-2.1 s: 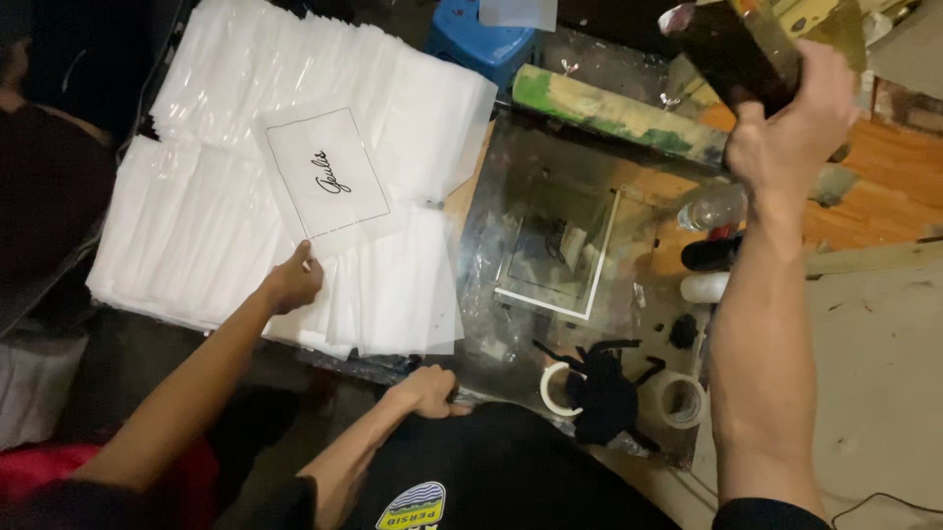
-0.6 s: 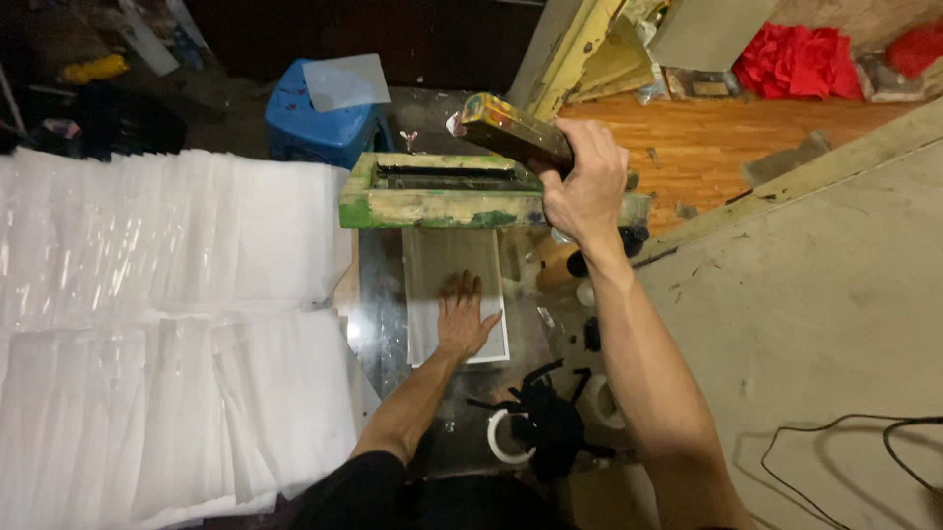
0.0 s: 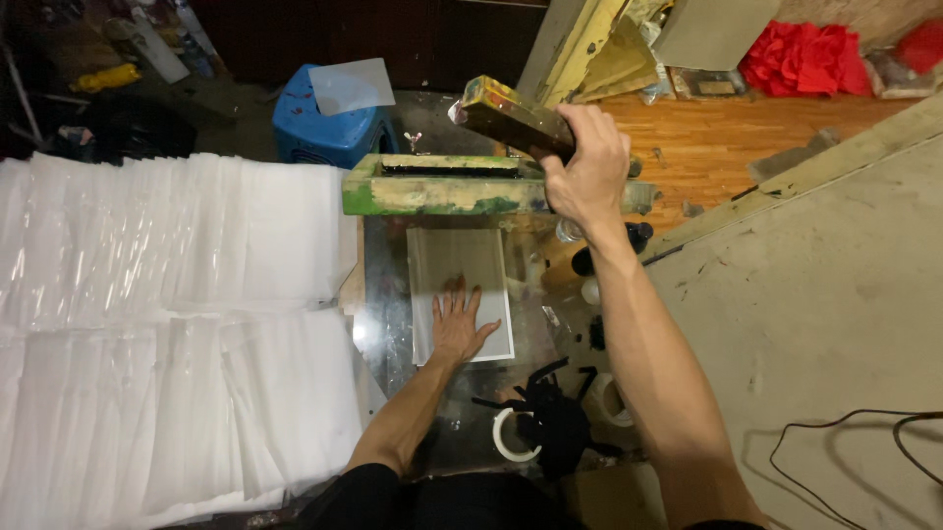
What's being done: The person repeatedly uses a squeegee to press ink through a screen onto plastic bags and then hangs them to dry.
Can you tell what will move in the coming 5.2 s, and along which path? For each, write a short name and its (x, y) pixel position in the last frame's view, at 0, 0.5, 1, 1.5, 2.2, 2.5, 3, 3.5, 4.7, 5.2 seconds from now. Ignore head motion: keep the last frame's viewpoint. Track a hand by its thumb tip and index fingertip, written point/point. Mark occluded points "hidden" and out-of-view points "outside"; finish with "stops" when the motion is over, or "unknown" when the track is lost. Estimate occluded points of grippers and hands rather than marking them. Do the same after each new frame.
wooden squeegee: (523, 122) (526, 151) (452, 211) (472, 333) (447, 214) (468, 292) (531, 142) (528, 72) (534, 111) (533, 117)
wooden screen printing frame: (489, 188) (496, 207) (451, 284) (457, 285) (452, 287) (453, 289) (486, 205) (492, 159) (497, 179) (496, 181)
translucent plastic bag: (458, 294) (463, 300) hidden hidden hidden hidden (455, 298) (337, 333) (247, 342) hidden
left hand: (498, 324)/(479, 290) (473, 321)/(452, 301) (380, 386)/(402, 388) (393, 384)/(401, 381) (391, 390)/(403, 391) (391, 389)/(405, 390) (409, 317)/(401, 327) (294, 373)/(293, 380) (500, 330)/(492, 298) (503, 332)/(495, 300)
right hand: (544, 158)/(553, 117) (554, 186)/(557, 139) (448, 225)/(455, 209) (473, 350)/(471, 323) (454, 218)/(444, 206) (468, 305)/(465, 278) (560, 190)/(558, 138) (555, 113)/(565, 84) (551, 137)/(564, 93) (551, 138)/(558, 95)

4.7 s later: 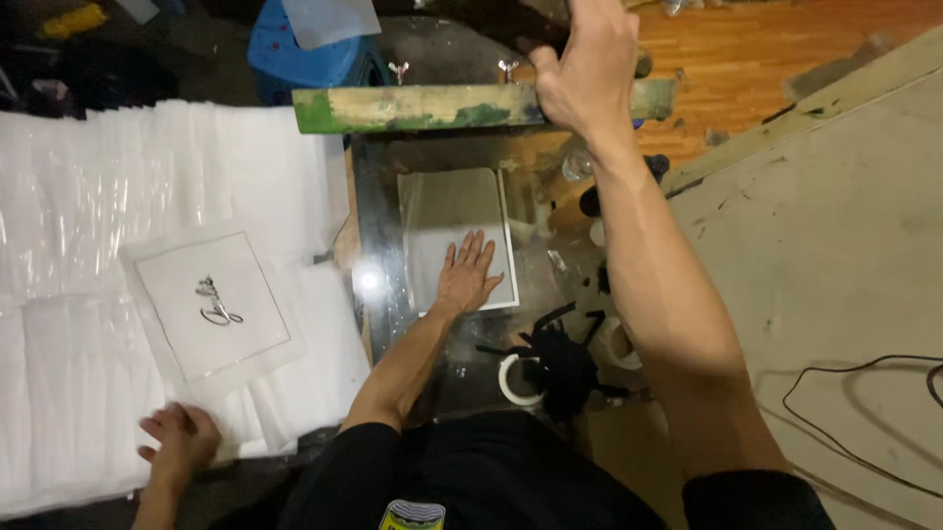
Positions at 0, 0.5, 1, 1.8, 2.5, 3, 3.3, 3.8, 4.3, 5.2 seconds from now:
wooden squeegee: (519, 18) (516, 25) (484, 259) (464, 283) (438, 168) (453, 182) (497, 169) (506, 42) (499, 17) outside
wooden screen printing frame: (479, 107) (478, 110) (460, 203) (446, 224) (440, 225) (440, 241) (445, 190) (467, 135) (466, 111) (485, 96)
translucent plastic bag: (455, 240) (458, 241) hidden hidden hidden hidden (434, 286) (450, 237) (263, 325) (229, 348)
left hand: (501, 275)/(492, 242) (504, 277)/(495, 245) (430, 330)/(405, 314) (413, 338)/(406, 340) (395, 345)/(404, 337) (396, 352)/(403, 346) (407, 285)/(396, 269) (399, 245)/(389, 244) (210, 350)/(206, 365) (147, 356)/(149, 369)
right hand: (541, 50)/outside (539, 51)/outside (505, 275)/(505, 247) (469, 301)/(462, 272) (451, 173)/(434, 157) (459, 202)/(462, 178) (536, 212)/(526, 170) (544, 97)/(543, 33) (529, 52)/(536, 7) (575, 67)/(561, 44)

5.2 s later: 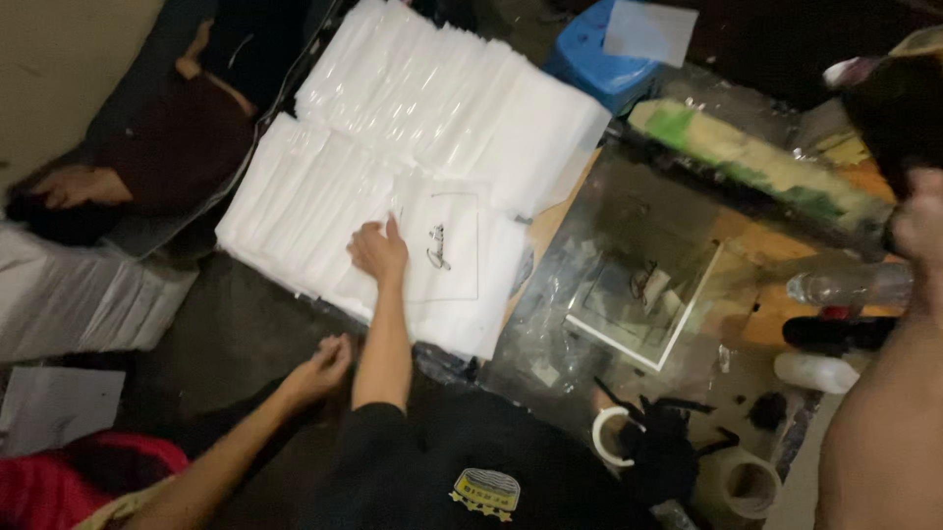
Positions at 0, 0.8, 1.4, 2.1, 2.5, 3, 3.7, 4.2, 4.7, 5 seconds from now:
wooden squeegee: (896, 110) (911, 122) (913, 134) (908, 121) (907, 116) (907, 125) (898, 129) (887, 133) (862, 165) (686, 286)
wooden screen printing frame: (774, 174) (781, 172) (815, 199) (801, 180) (804, 177) (813, 188) (808, 193) (798, 185) (765, 201) (674, 252)
translucent plastic bag: (439, 246) (303, 218) (293, 227) hidden hidden hidden hidden hidden hidden hidden
translucent plastic bag: hidden hidden (556, 277) (642, 268) (652, 269) (652, 244) (637, 285) (650, 277) (645, 287) (645, 287)
left hand: (387, 215)/(378, 225) (285, 229)/(257, 236) (562, 314)/(571, 284) (665, 303)/(668, 268) (675, 296)/(670, 271) (634, 252)/(638, 247) (628, 321)/(631, 286) (638, 315)/(643, 280) (628, 281)/(620, 265) (547, 309)/(545, 316)
right hand: (902, 197)/(903, 168) (916, 171)/(927, 155) (918, 186)/outside (915, 177)/outside (911, 167)/outside (913, 179)/outside (907, 182)/outside (895, 176)/outside (875, 218)/(921, 167) (694, 309)/(707, 279)

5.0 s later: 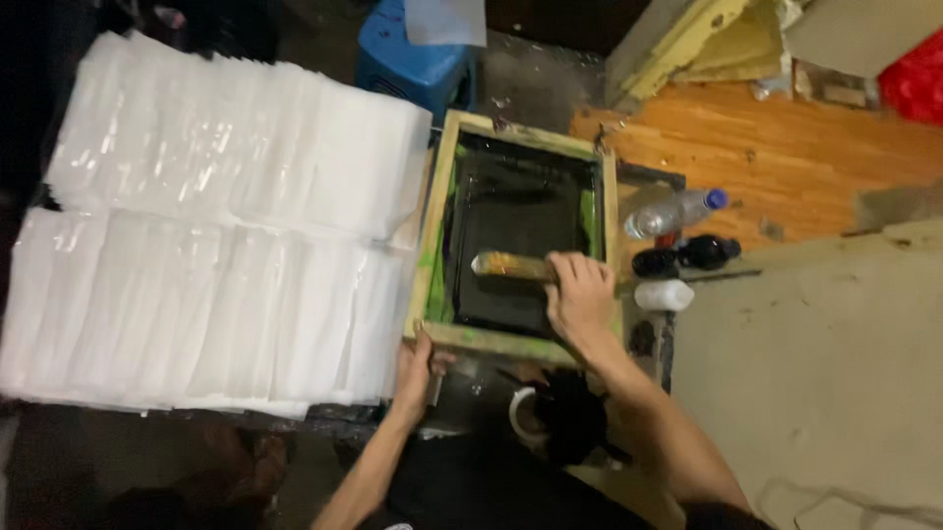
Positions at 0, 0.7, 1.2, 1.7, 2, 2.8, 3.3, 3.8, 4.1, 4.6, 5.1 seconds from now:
wooden squeegee: (536, 269) (509, 315) (503, 255) (526, 255) (608, 177) (645, 86) (647, 83) (629, 90) (628, 96) (626, 118) (530, 223)
wooden screen printing frame: (519, 238) (506, 250) (507, 239) (511, 247) (545, 204) (568, 157) (588, 167) (580, 162) (577, 165) (577, 180) (509, 244)
translucent plastic bag: (505, 278) (505, 278) (505, 278) (505, 278) (505, 278) (154, 315) (165, 394) (165, 394) hidden hidden hidden
translucent plastic bag: (416, 330) (416, 330) (416, 330) (416, 330) (416, 330) (416, 330) (444, 308) (505, 261) (505, 262) (506, 264) hidden
left hand: (424, 329)/(428, 333) (409, 326)/(431, 345) (409, 328)/(424, 344) (423, 335)/(429, 332) (442, 249)/(448, 239) (191, 300)/(147, 306) (436, 350)/(449, 325) (521, 301)/(514, 266) (524, 298)/(515, 262) (447, 296)/(439, 294) (445, 342)/(422, 327)
right hand: (550, 287)/(550, 258) (512, 328)/(507, 305) (509, 271)/(504, 244) (533, 272)/(539, 247) (633, 231)/(641, 179) (657, 120)/(682, 71) (652, 131)/(688, 72) (647, 123)/(676, 70) (642, 136)/(668, 78) (645, 156)/(670, 104) (529, 235)/(530, 212)

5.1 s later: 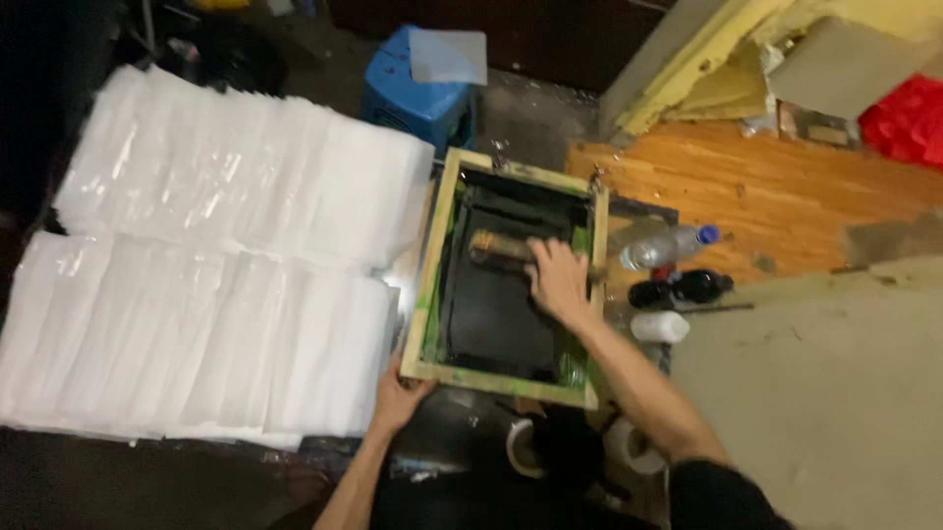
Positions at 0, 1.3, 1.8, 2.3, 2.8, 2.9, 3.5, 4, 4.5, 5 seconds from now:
wooden squeegee: (530, 256) (518, 210) (562, 307) (647, 145) (661, 105) (657, 109) (645, 129) (634, 137) (608, 206) (523, 190)
wooden screen printing frame: (510, 277) (500, 271) (519, 270) (586, 215) (578, 175) (577, 175) (590, 195) (585, 203) (558, 231) (502, 282)
translucent plastic bag: hidden hidden hidden (488, 313) (113, 296) (69, 317) (123, 312) (123, 312) hidden hidden
translucent plastic bag: hidden hidden hidden hidden hidden hidden (477, 310) (506, 291) (509, 314) (509, 314)
left hand: (446, 373)/(423, 358) (430, 374)/(408, 379) (445, 335)/(431, 328) (443, 315)/(434, 332) (130, 337)/(81, 329) (172, 337)/(111, 334) (489, 348)/(485, 314) (528, 328)/(517, 292) (509, 331)/(489, 298) (439, 378)/(407, 346)
right hand: (529, 268)/(530, 245) (522, 215)/(518, 194) (589, 343)/(584, 301) (665, 184)/(683, 143) (670, 134)/(688, 113) (667, 140)/(686, 130) (659, 169)/(687, 124) (651, 173)/(674, 139) (627, 251)/(643, 216) (524, 198)/(517, 173)

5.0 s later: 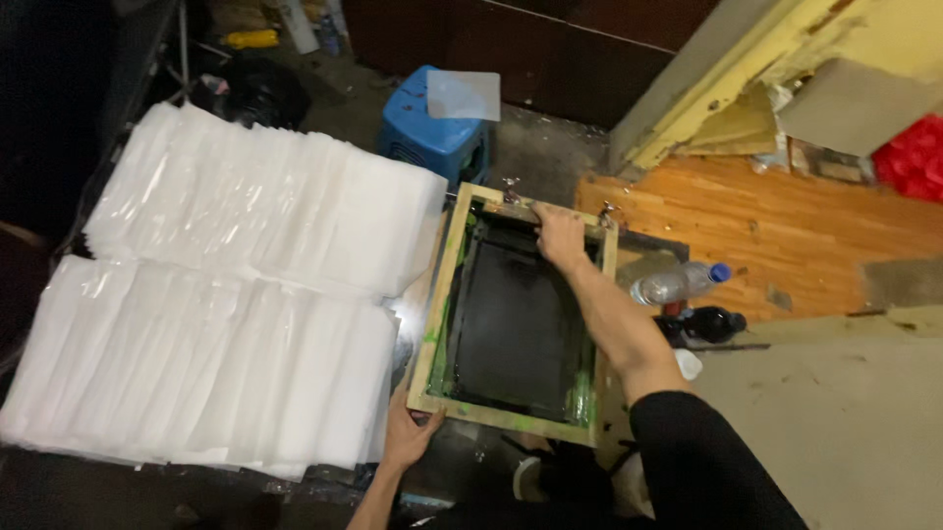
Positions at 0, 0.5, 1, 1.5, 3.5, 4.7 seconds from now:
wooden squeegee: (538, 222) (511, 378) (515, 374) (531, 255) (653, 143) (637, 160)
wooden screen printing frame: (516, 314) (513, 314) (509, 309) (517, 316) (568, 203) (598, 231)
translucent plastic bag: hidden hidden hidden hidden (339, 391) (516, 321)
left hand: (450, 410)/(420, 376) (446, 411)/(428, 402) (445, 409)/(420, 403) (443, 411)/(423, 417) (355, 424)/(348, 388) (539, 365)/(527, 327)
right hand: (539, 230)/(532, 206) (515, 394)/(509, 366) (519, 396)/(515, 365) (524, 277)/(533, 248) (677, 188)/(696, 160) (663, 213)/(682, 165)

